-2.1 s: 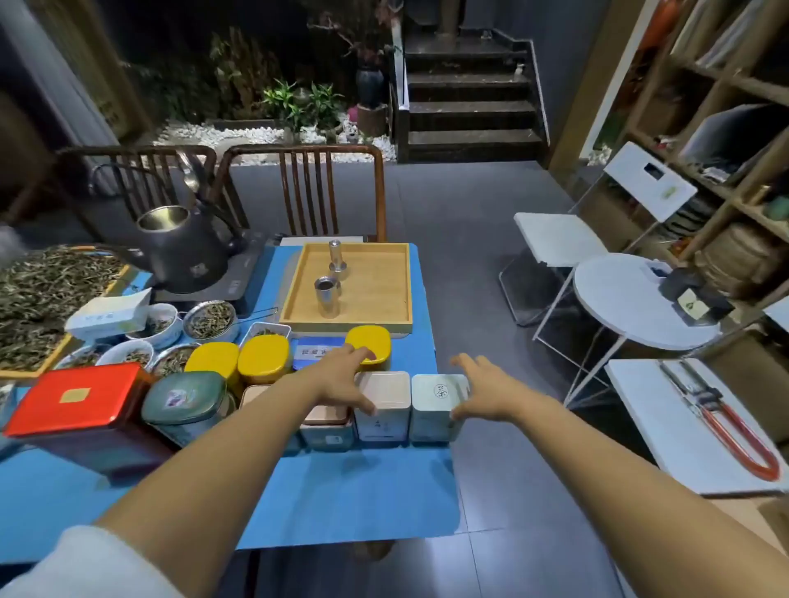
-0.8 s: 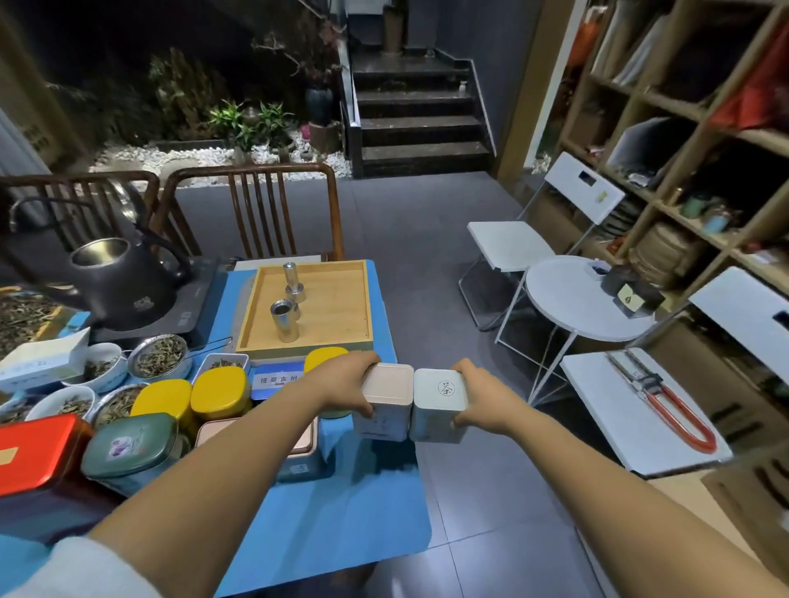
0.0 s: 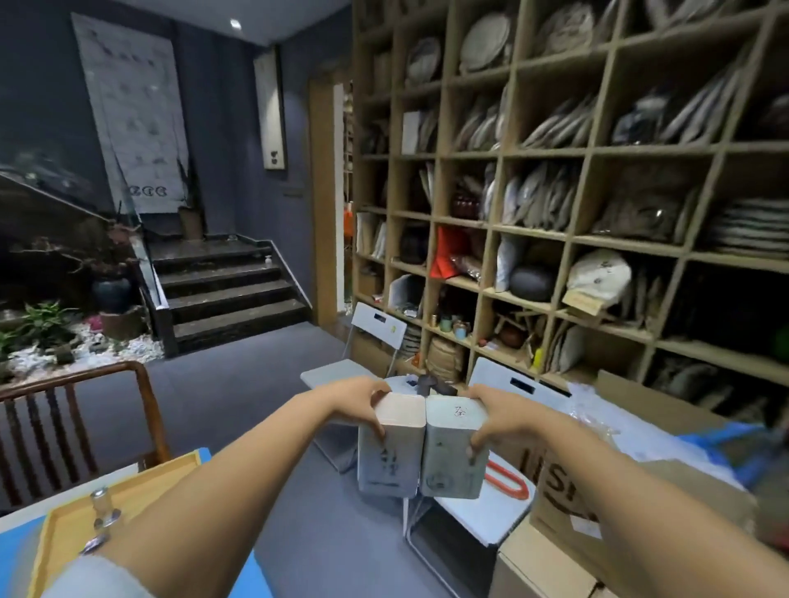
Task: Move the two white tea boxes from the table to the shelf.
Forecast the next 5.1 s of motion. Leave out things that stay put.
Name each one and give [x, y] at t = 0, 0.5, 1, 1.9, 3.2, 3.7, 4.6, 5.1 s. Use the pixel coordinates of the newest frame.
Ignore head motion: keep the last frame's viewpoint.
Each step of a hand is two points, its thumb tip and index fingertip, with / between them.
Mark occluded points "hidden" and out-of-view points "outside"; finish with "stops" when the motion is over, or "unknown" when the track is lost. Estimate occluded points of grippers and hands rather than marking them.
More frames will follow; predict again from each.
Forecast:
pinkish-white tea tin: [392, 445] [534, 368] [582, 345] [583, 269] [607, 219] stops
greenish-white tea tin: [454, 446] [600, 373] [643, 350] [625, 271] [640, 220] [639, 224] stops
left hand: [387, 435]/[391, 396] [526, 355]/[531, 333] [580, 331]/[581, 316] [583, 258]/[591, 247] [609, 207]/[609, 193] [607, 210]/[608, 200] stops
right hand: [466, 454]/[461, 408] [615, 375]/[604, 342] [656, 351]/[649, 325] [636, 270]/[636, 254] [649, 214]/[657, 199] [645, 217]/[659, 202] [639, 212]/[653, 202] [639, 212]/[654, 201]

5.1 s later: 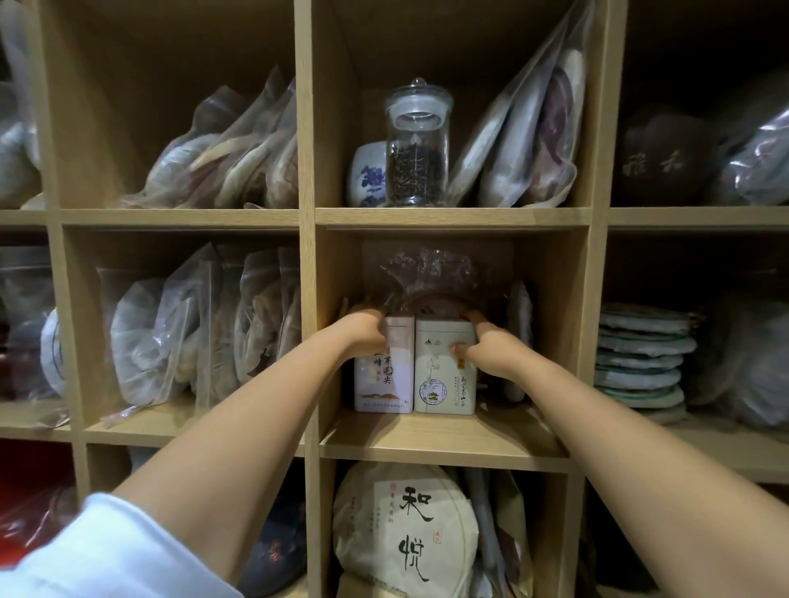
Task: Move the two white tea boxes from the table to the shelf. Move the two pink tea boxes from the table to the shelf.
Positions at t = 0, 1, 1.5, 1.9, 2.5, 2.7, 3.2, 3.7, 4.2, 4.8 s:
pinkish-white tea tin: [385, 366] [400, 387] stops
greenish-white tea tin: [445, 366] [468, 385] stops
left hand: [376, 340]/[383, 311] [362, 446]/[362, 381] unknown
right hand: [449, 344]/[463, 314] [433, 416]/[414, 362] outside unknown

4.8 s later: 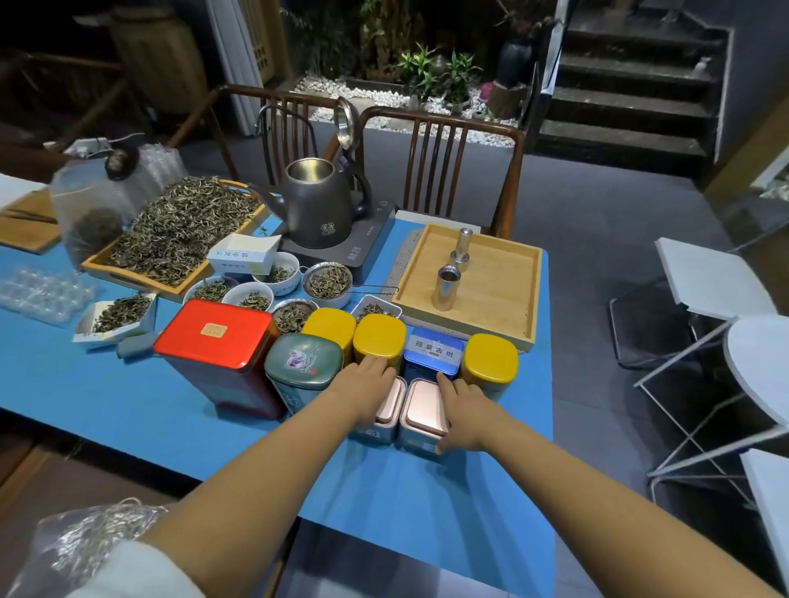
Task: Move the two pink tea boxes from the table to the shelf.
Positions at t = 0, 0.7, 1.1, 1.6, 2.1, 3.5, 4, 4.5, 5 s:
gray-green tea tin with pink lid: [382, 412] [382, 425] [384, 425] [435, 406] [714, 335] hidden hidden hidden hidden
gray-green tea tin with pink lid: [424, 418] [430, 430] [431, 431] [494, 416] outside hidden hidden hidden hidden
left hand: [366, 414]/[389, 370] [376, 440]/[389, 385] [362, 443]/[382, 386] [420, 427]/[434, 370] [684, 346]/[713, 283] unknown
right hand: [432, 447]/[438, 366] [444, 461]/[439, 386] [444, 463]/[443, 395] [509, 448]/[502, 375] outside unknown

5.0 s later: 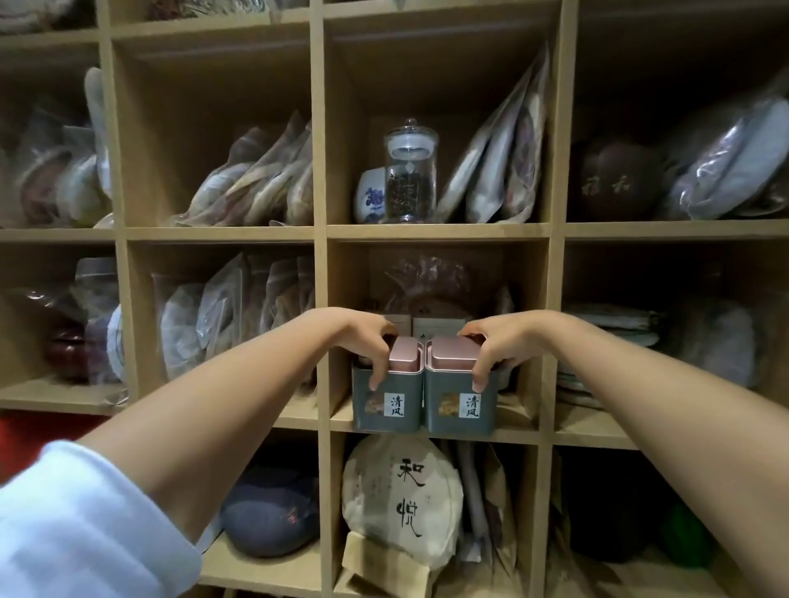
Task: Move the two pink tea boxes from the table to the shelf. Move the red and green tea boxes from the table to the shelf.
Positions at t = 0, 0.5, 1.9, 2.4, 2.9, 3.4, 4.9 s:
gray-green tea tin with pink lid: [460, 387] [451, 384] [444, 382] [452, 385] stops
left hand: [380, 384]/[391, 331] [377, 378]/[389, 339] [377, 370]/[404, 335] [281, 410]/[328, 369] outside unknown
right hand: [475, 390]/[455, 343] [464, 382]/[448, 342] [445, 376]/[420, 333] [362, 393]/[327, 352] outside unknown

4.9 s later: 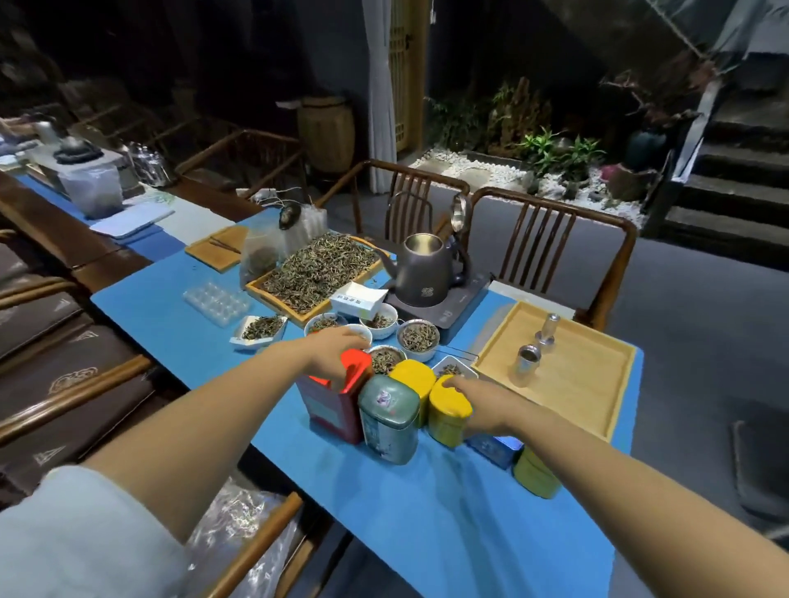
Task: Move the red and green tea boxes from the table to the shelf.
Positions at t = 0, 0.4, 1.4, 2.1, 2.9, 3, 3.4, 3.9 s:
large red tea tin: [337, 396] [337, 396] [340, 389] [335, 406] [543, 530] [633, 577] outside hidden
dark green tea tin: [390, 419] [390, 419] [386, 416] [395, 440] outside outside hidden hidden
left hand: [342, 384]/[369, 342] [294, 386]/[332, 325] [315, 385]/[348, 337] [309, 409]/[341, 358] [506, 536]/[566, 426] [597, 583]/[665, 457] outside unknown
right hand: [464, 431]/[443, 380] [402, 446]/[407, 384] [383, 435]/[402, 389] [393, 458]/[411, 406] outside/[740, 594] outside unknown

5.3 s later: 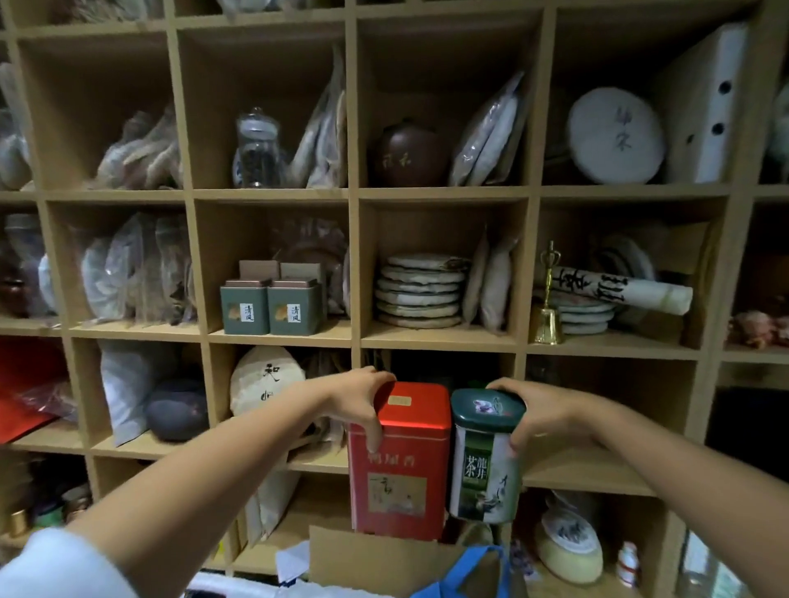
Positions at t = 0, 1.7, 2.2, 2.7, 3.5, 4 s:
large red tea tin: [401, 460] hidden [404, 290] stops
dark green tea tin: [486, 455] [470, 295] stops
right hand: [512, 450]/[484, 394] [483, 280]/[469, 253] [483, 279]/[471, 254] [474, 279]/[459, 248] [476, 295]/[462, 248] [472, 298]/[464, 239]

